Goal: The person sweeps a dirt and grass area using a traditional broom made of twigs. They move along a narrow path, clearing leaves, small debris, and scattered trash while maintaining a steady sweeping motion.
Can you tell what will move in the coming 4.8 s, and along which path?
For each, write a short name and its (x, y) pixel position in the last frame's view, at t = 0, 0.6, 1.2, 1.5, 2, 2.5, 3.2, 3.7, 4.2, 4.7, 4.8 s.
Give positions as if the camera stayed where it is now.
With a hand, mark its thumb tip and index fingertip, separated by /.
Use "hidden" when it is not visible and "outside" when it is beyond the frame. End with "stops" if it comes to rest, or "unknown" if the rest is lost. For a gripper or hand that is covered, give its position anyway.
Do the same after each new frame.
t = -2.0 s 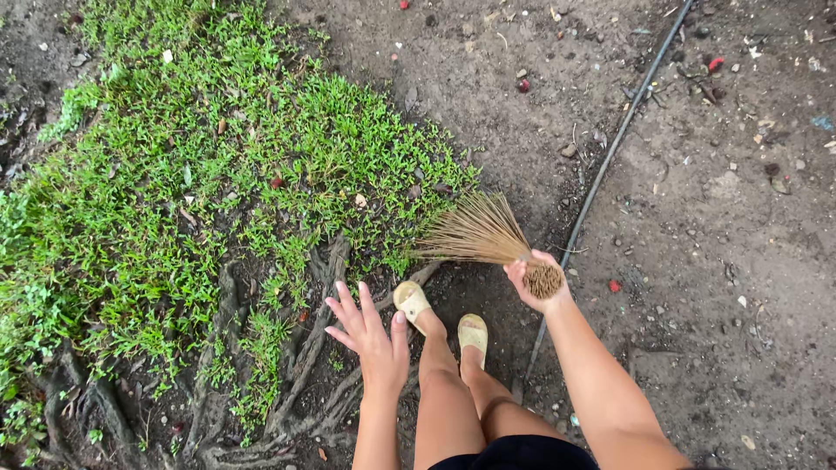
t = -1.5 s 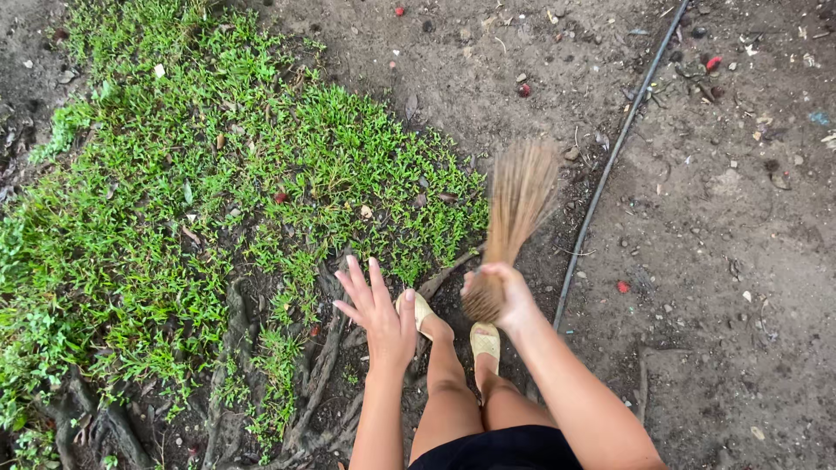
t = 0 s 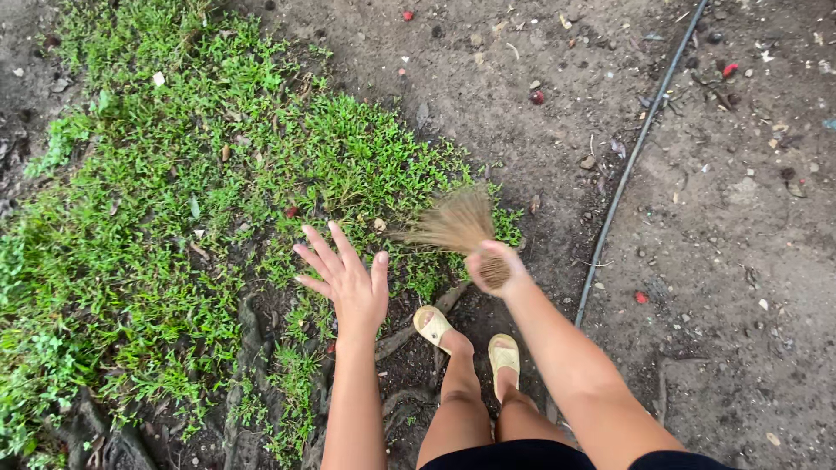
twig broom: (468, 235) (456, 255) (483, 230) (493, 232) (431, 231) (486, 219) (483, 199) (480, 192) (499, 178) (403, 201) (389, 236)
left hand: (382, 252)/(331, 227) (349, 221)/(286, 200) (344, 189)/(280, 159) (352, 189)/(289, 155) (365, 205)/(300, 171) (373, 195)/(311, 163) (392, 169)/(332, 135) (405, 124)/(342, 89) (406, 120)/(345, 89) (389, 111)/(322, 79) (356, 115)/(289, 92)
right hand: (486, 243)/(479, 253) (440, 288)/(430, 305) (503, 242)/(489, 254) (463, 274)/(454, 280) (440, 236)/(435, 248) (461, 262)/(453, 269) (507, 206)/(499, 217) (473, 220)/(464, 236) (498, 194)/(488, 209) (405, 233)/(401, 248) (385, 249)/(385, 263)

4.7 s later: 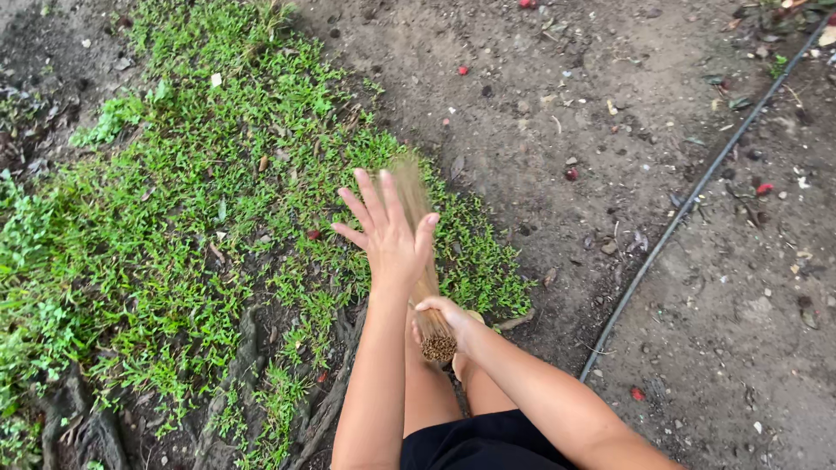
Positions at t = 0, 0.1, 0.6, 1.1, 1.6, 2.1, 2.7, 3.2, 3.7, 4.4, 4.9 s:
twig broom: (426, 272) (406, 304) (333, 266) (321, 232) (321, 206) (331, 194) (381, 177) (460, 164) (438, 145) (508, 131) (416, 117)
left hand: (435, 213)/(380, 174) (403, 210)/(346, 178) (267, 222)/(208, 210) (230, 199)/(176, 195) (241, 180)/(189, 169) (288, 156)/(236, 136) (357, 114)/(311, 87) (395, 91)/(354, 58) (420, 75)/(381, 41) (436, 61)/(401, 23) (424, 32)/outside
right hand: (421, 305)/(414, 317) (399, 317)/(396, 329) (342, 295)/(344, 308) (332, 278)/(331, 290) (322, 233)/(320, 250) (344, 214)/(337, 225) (380, 211)/(372, 219) (472, 178)/(456, 185) (428, 177)/(417, 182) (483, 154)/(471, 163) (410, 142)/(402, 148)

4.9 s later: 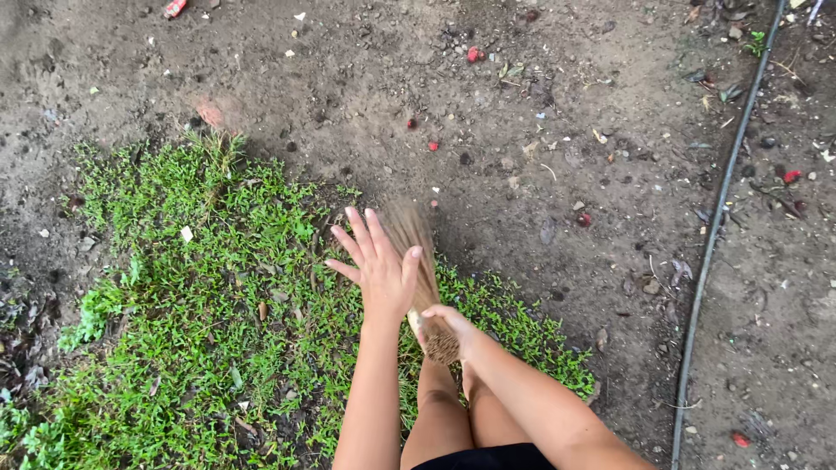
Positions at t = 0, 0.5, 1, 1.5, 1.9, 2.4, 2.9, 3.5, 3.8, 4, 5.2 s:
twig broom: (425, 281) (519, 238) (379, 239) (494, 203) (407, 198) (448, 161) (478, 144) (508, 126) (468, 118) (420, 134) (395, 125)
left hand: (419, 245)/(366, 213) (406, 207)/(357, 170) (380, 192)/(331, 157) (362, 179)/(314, 146) (372, 154)/(326, 124) (386, 124)/(338, 97) (402, 84)/(354, 57) (406, 73)/(358, 44) (398, 57)/(351, 31) (391, 45)/(342, 17) (361, 21)/outside
right hand: (428, 311)/(422, 323) (518, 256)/(510, 261) (380, 264)/(370, 275) (486, 219)/(476, 225) (384, 227)/(377, 239) (454, 176)/(446, 189) (462, 167)/(453, 180) (514, 141)/(505, 150) (445, 164)/(436, 175) (417, 166)/(411, 177) (395, 145)/(390, 157)

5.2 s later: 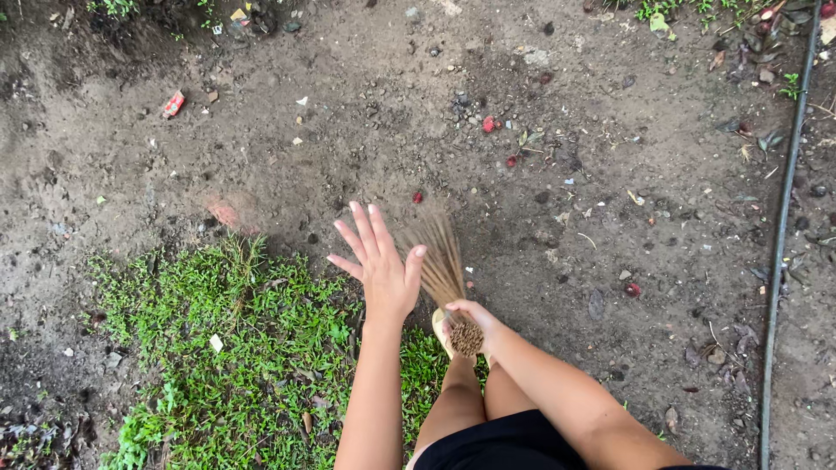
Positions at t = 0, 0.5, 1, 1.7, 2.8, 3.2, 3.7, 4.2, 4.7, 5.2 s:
twig broom: (447, 281) (505, 272) (493, 277) (491, 275) (518, 259) (435, 302) (530, 256) (432, 244) (448, 201) (433, 206)
left hand: (425, 244)/(368, 209) (443, 249)/(391, 211) (443, 249)/(385, 209) (446, 251)/(388, 210) (425, 228)/(371, 189) (426, 218)/(372, 180) (430, 220)/(379, 180) (423, 212)/(376, 176) (392, 218)/(346, 192) (411, 185)/(360, 160)
right hand: (450, 304)/(446, 319) (512, 290)/(506, 301) (490, 297)/(485, 308) (484, 294)/(479, 303) (519, 274)/(513, 280) (438, 321)/(432, 334) (540, 271)/(531, 277) (420, 279)/(410, 290) (448, 223)/(441, 232) (429, 238)/(422, 254)

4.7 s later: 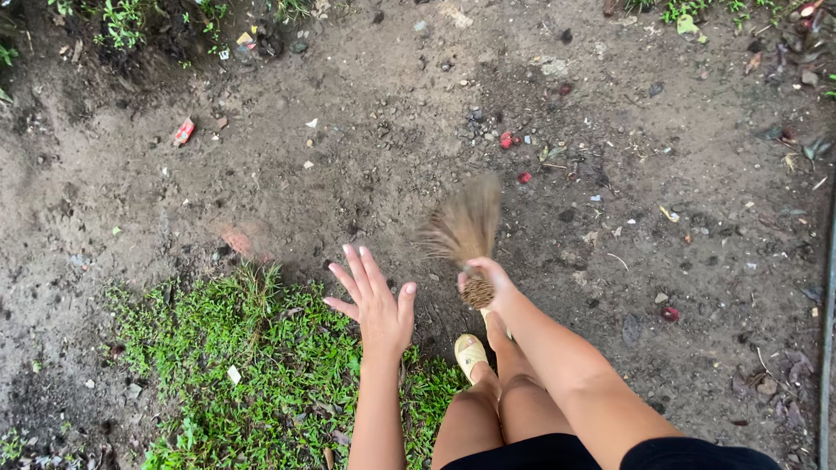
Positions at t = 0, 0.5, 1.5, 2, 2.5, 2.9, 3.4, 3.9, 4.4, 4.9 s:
twig broom: (469, 238) (454, 247) (480, 196) (571, 155) (474, 172) (461, 136) (556, 117) (444, 119) (546, 117) (493, 76)
left hand: (413, 280)/(360, 250) (433, 246)/(375, 217) (476, 175)/(417, 143) (476, 169)/(421, 138) (452, 145)/(400, 109) (424, 115)/(377, 82) (430, 88)/(387, 51) (436, 75)/(395, 35) (434, 64)/(396, 24) (437, 42)/outside
right hand: (469, 262)/(463, 272) (451, 282)/(444, 300) (476, 232)/(469, 243) (574, 180)/(559, 189) (463, 212)/(451, 223) (470, 153)/(460, 171) (534, 150)/(523, 157) (454, 141)/(440, 151) (573, 138)/(544, 148) (476, 111)/(466, 122)

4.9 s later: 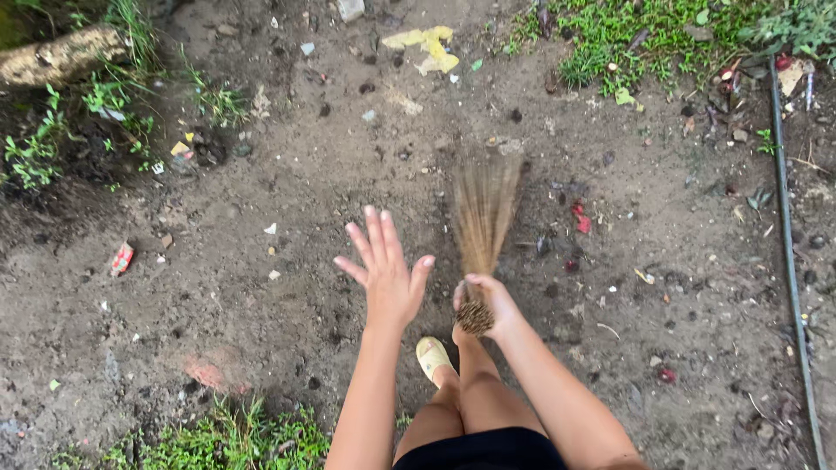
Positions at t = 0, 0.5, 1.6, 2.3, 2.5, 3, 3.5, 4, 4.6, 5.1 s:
twig broom: (481, 239) (474, 212) (506, 209) (558, 185) (486, 185) (569, 168) (499, 132) (492, 98) (548, 99) (487, 76)
left hand: (432, 255)/(382, 215) (448, 216)/(395, 178) (500, 176)/(453, 136) (504, 144)/(459, 103) (498, 135)/(453, 95) (482, 119)/(436, 76) (461, 52)/(417, 11) (441, 14)/outside (479, 2)/outside outside
right hand: (470, 277)/(462, 289) (489, 230)/(472, 236) (513, 235)/(498, 243) (536, 223)/(528, 231) (481, 221)/(476, 230) (578, 195)/(563, 202) (479, 165)/(470, 174) (498, 118)/(485, 133) (513, 136)/(505, 142) (488, 106)/(480, 117)

